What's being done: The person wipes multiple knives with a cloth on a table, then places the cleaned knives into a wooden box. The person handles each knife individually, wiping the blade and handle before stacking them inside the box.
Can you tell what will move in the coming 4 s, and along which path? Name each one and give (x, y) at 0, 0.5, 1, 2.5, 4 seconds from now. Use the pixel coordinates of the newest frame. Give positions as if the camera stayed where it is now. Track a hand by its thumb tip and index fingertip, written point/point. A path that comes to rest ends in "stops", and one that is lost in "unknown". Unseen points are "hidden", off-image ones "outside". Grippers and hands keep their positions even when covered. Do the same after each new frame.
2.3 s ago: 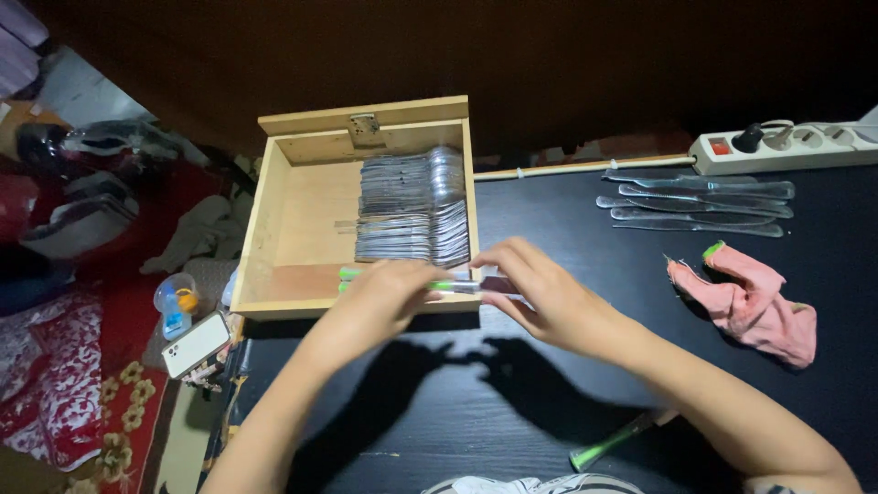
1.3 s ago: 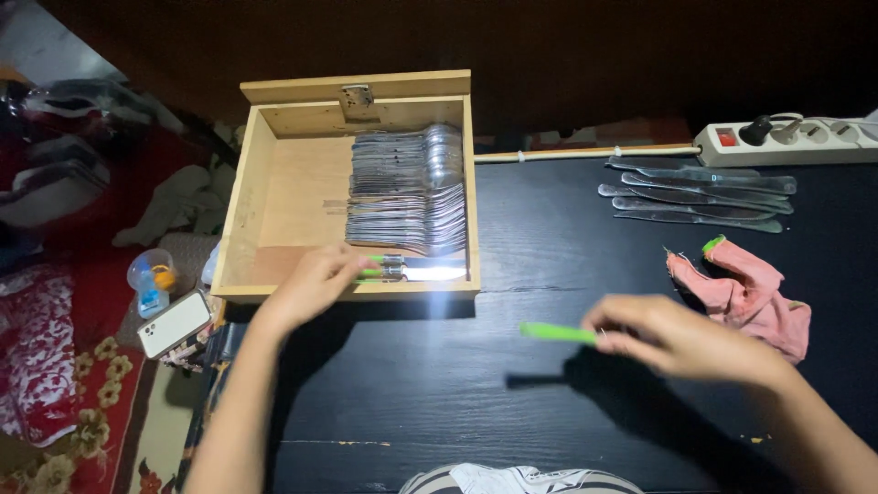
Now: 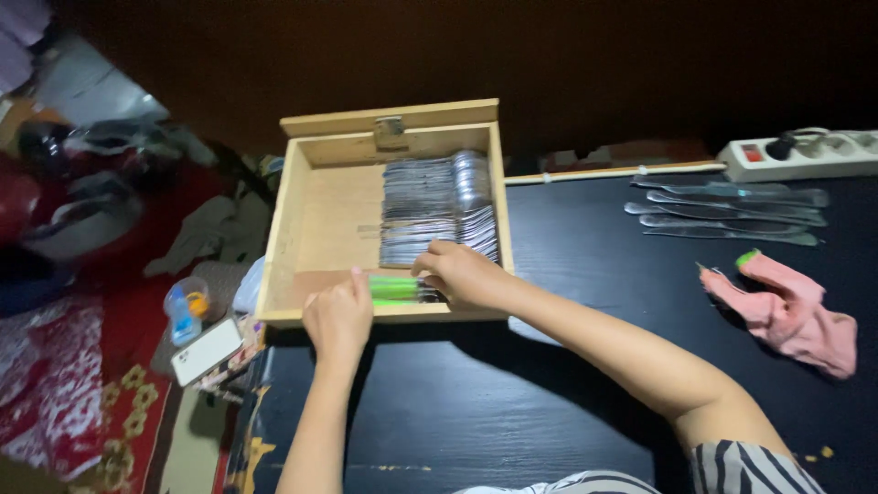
green-handled knife: (414, 285) (437, 289) stops
pink and green cloth: (785, 313) (785, 313) (785, 313) (717, 322) (735, 291)
steel table knife: hidden hidden hidden (627, 248) (679, 298)
bunch of steel table knives: (730, 210) (732, 204) (725, 218) (700, 262) (700, 262)
left hand: (357, 272)/(360, 298) (398, 261)/(403, 251) (622, 337)/(641, 337) (616, 294)/(622, 307) (632, 322)/(613, 345)
right hand: (429, 285)/(423, 276) (709, 212)/(729, 181) (685, 236)/(718, 199) (711, 332)/(709, 312) (702, 288)/(694, 264)

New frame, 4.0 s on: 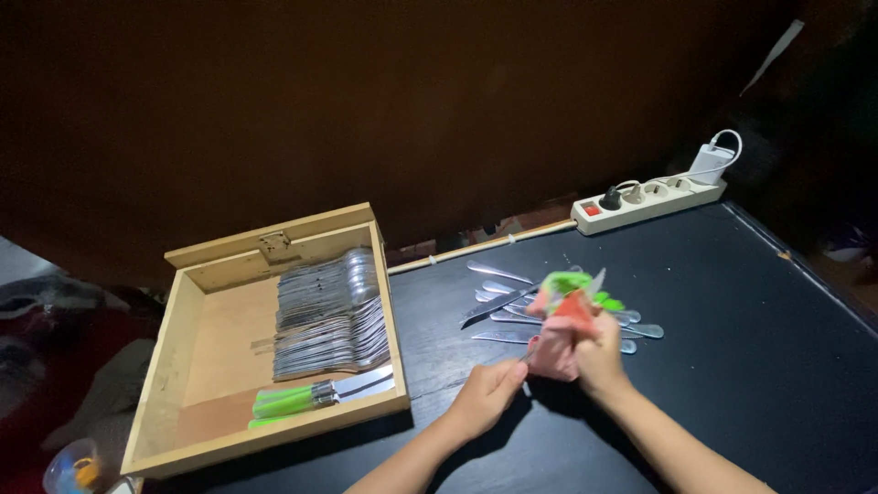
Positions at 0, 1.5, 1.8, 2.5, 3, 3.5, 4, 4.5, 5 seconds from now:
pink and green cloth: (565, 322) (567, 314) (601, 290) (533, 396) (518, 387) (524, 409) (535, 381) (548, 348) (539, 343)
steel table knife: (554, 336) (552, 336) (510, 326) (495, 362) (504, 366) (517, 355) (550, 374) (525, 383) (461, 393)
steel table knife: (510, 298) (510, 298) (510, 298) (510, 298) (510, 298) (510, 298) (510, 298) (510, 298) (529, 285)
left hand: (520, 369)/(512, 395) (532, 362)/(527, 384) (509, 345)/(513, 360) (473, 307)/(503, 317) (449, 302)/(483, 302) (480, 309)/(512, 317) (533, 347)/(533, 382) (527, 357)/(539, 350) (465, 339)/(427, 305)
right hand: (564, 323)/(549, 304) (559, 322)/(541, 299) (624, 279)/(587, 269) (517, 348)/(507, 371) (511, 368)/(527, 390) (508, 375)/(530, 410) (536, 327)/(516, 338) (546, 298)/(533, 307) (495, 311)/(485, 294)

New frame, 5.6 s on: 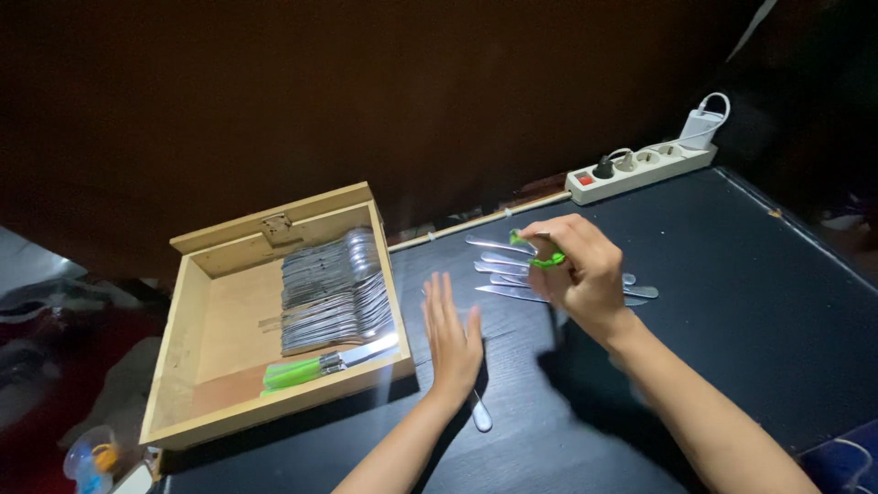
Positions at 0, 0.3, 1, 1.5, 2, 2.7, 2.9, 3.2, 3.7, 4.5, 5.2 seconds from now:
pink and green cloth: (547, 268) (531, 329) (536, 262) (511, 299) (518, 309) (629, 227) (559, 269) (522, 310) (506, 374) (523, 383) (513, 308)
steel table knife: (549, 261) (496, 287) (511, 297) (510, 287) (519, 294) (536, 309) (505, 293) (534, 286) (500, 317) (484, 323) (523, 311)
left hand: (476, 311)/(445, 274) (486, 322)/(495, 320) (494, 324)/(498, 329) (489, 330)/(490, 326) (493, 338)/(493, 321) (519, 337)/(516, 350) (496, 321)/(498, 321) (515, 344)/(513, 313) (503, 293)/(516, 273) (441, 268)/(487, 267) (522, 324)/(531, 330)
right hand: (539, 238)/(522, 242) (517, 284)/(502, 249) (522, 281)/(510, 253) (506, 306)/(503, 296) (504, 310)/(501, 293) (639, 218)/(628, 217) (555, 265)/(548, 252) (529, 290)/(514, 294) (481, 332)/(511, 368) (485, 348)/(508, 372) (519, 281)/(525, 308)

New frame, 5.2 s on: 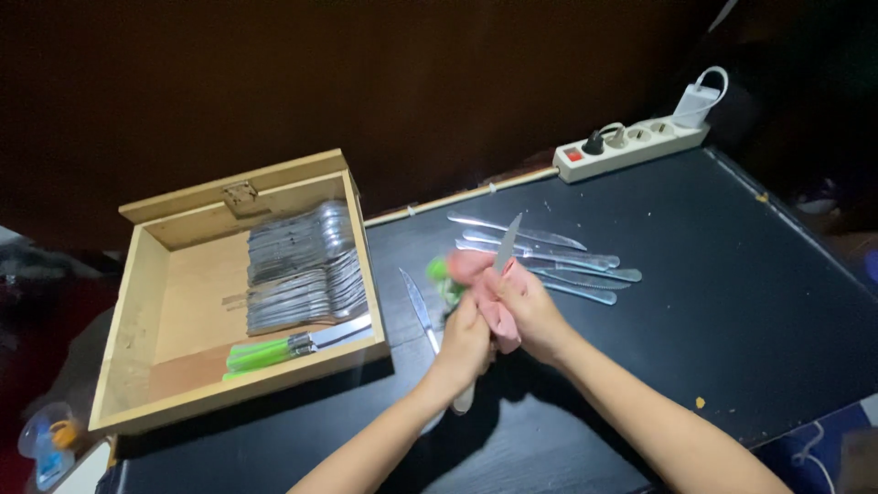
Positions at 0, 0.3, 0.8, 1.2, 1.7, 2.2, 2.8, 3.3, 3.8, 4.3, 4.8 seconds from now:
pink and green cloth: (483, 291) (514, 274) (546, 253) (543, 264) (531, 265) (498, 294) (574, 242) (585, 245) (629, 227) (511, 279) (519, 341)
steel table knife: (491, 295) (498, 313) (449, 322) (438, 337) (433, 326) stops
steel table knife: hidden hidden hidden (553, 266) (527, 226) (507, 274) (539, 301) (551, 295) (574, 284) (521, 251) (463, 298)
left hand: (493, 307)/(502, 313) (504, 318)/(518, 337) (448, 309)/(450, 278) (436, 317)/(414, 275) (468, 305)/(458, 269) (483, 331)/(489, 347) (515, 336)/(502, 356) (518, 340)/(505, 363) (520, 343)/(503, 371) (498, 315)/(490, 278) (458, 268)/(484, 302)
right hand: (489, 263)/(495, 291) (521, 246)/(507, 244) (547, 260)/(541, 253) (549, 281)/(556, 268) (517, 248)/(521, 249) (501, 276)/(484, 275) (586, 213)/(570, 231) (618, 207)/(611, 205) (667, 196)/(645, 201) (507, 255)/(515, 230) (492, 317)/(472, 320)

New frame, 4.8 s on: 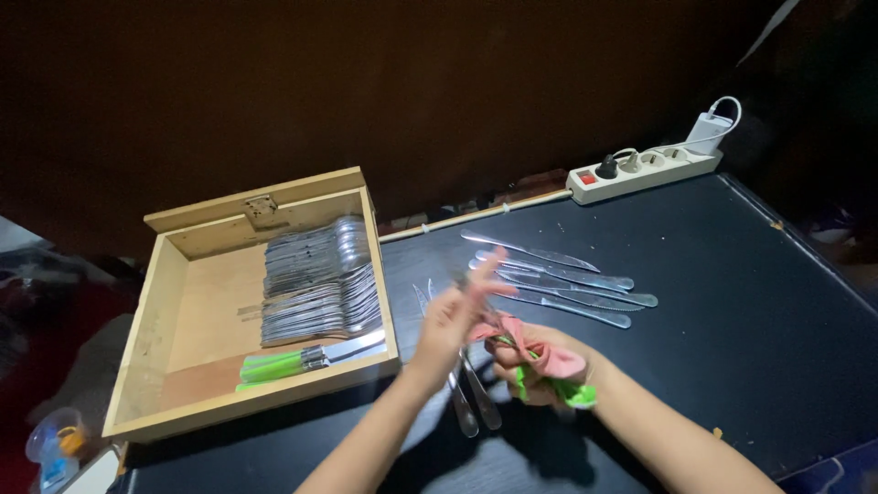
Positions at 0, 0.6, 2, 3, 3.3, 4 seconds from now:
pink and green cloth: (539, 360) (506, 329) (550, 284) (547, 294) (512, 308) (577, 268)
steel table knife: (487, 313) (474, 284) (452, 336) (456, 350) stops
steel table knife: hidden hidden (564, 299) (520, 302) (520, 297) (542, 312)
left hand: (485, 283)/(510, 319) (477, 289)/(487, 284) (451, 324)/(417, 281) (512, 344)/(515, 336) (500, 353)/(505, 365) (524, 341)/(515, 374)
right hand: (513, 333)/(492, 335) (501, 298)/(487, 312) (566, 299)/(562, 288) (540, 294)/(540, 236) (508, 292)/(505, 271) (592, 242)/(584, 209)

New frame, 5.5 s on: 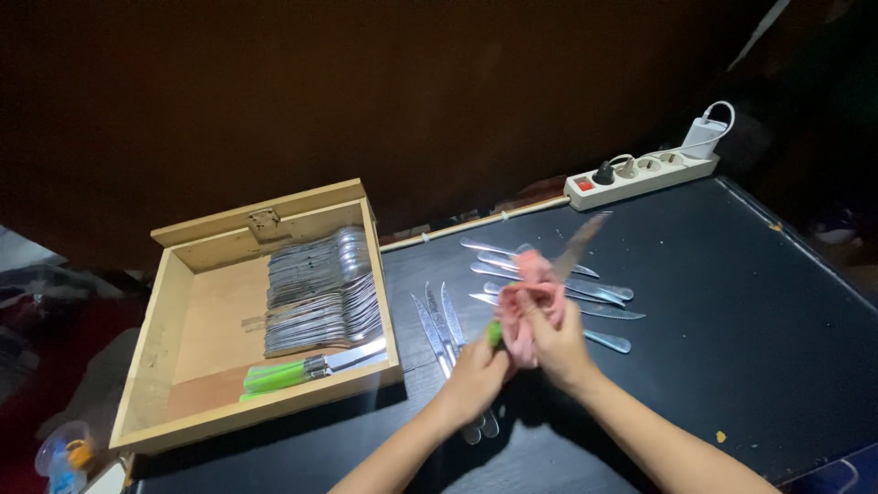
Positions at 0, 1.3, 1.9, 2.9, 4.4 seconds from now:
pink and green cloth: (525, 309) (521, 383) (530, 315) (522, 333) (511, 309)
steel table knife: (538, 299) (460, 316) (459, 371) (484, 403) (484, 403)
steel table knife: (583, 332) (583, 332) (544, 324) (545, 391) (515, 306)
left hand: (503, 356)/(515, 342) (416, 272)/(430, 263) (451, 304)/(439, 293) (496, 338)/(502, 315) (500, 349)/(505, 367)
right hand: (521, 299)/(513, 292) (491, 367)/(515, 387) (539, 332)/(550, 321) (521, 341)/(539, 320) (505, 319)/(486, 290)

